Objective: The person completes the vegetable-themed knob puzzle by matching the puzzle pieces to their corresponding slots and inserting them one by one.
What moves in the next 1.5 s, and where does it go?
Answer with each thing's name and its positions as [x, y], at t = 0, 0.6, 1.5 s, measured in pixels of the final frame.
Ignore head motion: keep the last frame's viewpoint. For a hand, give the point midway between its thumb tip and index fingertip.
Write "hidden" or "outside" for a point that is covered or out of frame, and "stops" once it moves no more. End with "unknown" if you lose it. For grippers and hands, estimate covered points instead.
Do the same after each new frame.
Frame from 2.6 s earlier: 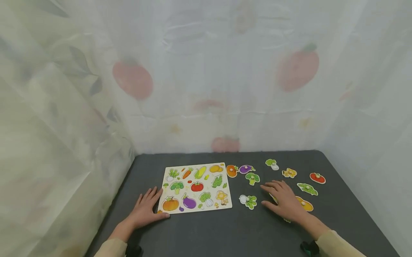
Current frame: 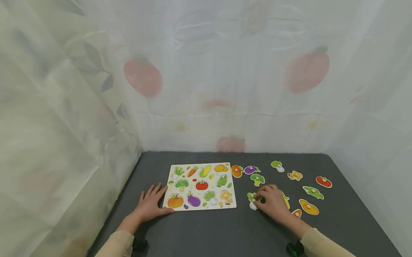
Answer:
white radish puzzle piece with green leaves: [254, 201] [253, 200] [216, 176]
right hand: [250, 203] [250, 201] [212, 176]

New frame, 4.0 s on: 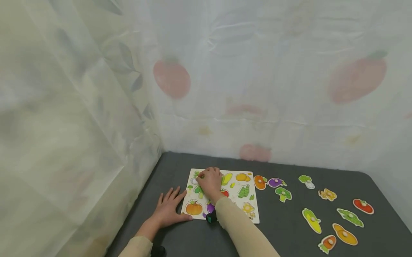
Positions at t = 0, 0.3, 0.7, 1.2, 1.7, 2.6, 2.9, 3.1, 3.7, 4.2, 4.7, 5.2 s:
right hand: [193, 178] [192, 178] [192, 178] [192, 178] [201, 174] [250, 176] [277, 179] [295, 180] [314, 198] [319, 238] [325, 245] [321, 247]

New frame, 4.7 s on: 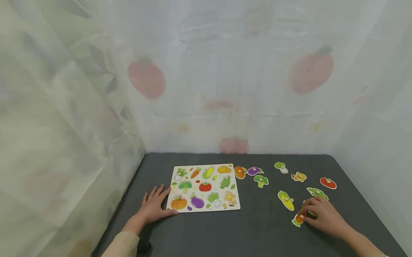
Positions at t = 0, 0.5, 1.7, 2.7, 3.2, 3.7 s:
orange carrot puzzle piece: [299, 219] [295, 219] [287, 219] [265, 194] [238, 176] [221, 172]
right hand: [297, 220] [294, 222] [284, 223] [262, 198] [234, 179] [216, 175]

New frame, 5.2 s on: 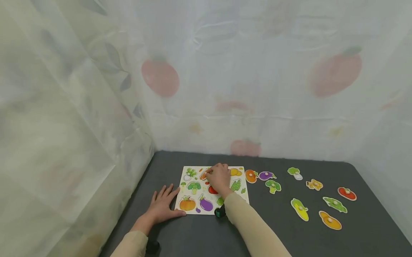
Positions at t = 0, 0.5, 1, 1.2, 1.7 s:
right hand: [202, 175] [200, 175] [199, 176] [199, 176] [208, 168]

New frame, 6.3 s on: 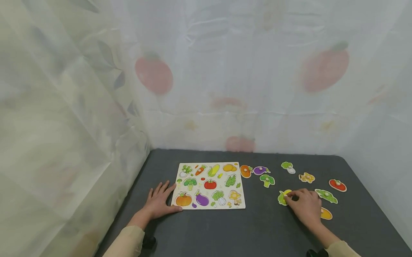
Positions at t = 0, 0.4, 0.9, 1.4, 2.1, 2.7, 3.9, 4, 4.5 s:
yellow corn puzzle piece with green husk: [286, 196] [286, 197] [270, 184] [233, 172] [215, 171] stops
right hand: [284, 200] [284, 199] [267, 186] [230, 172] [213, 170] [210, 170] stops

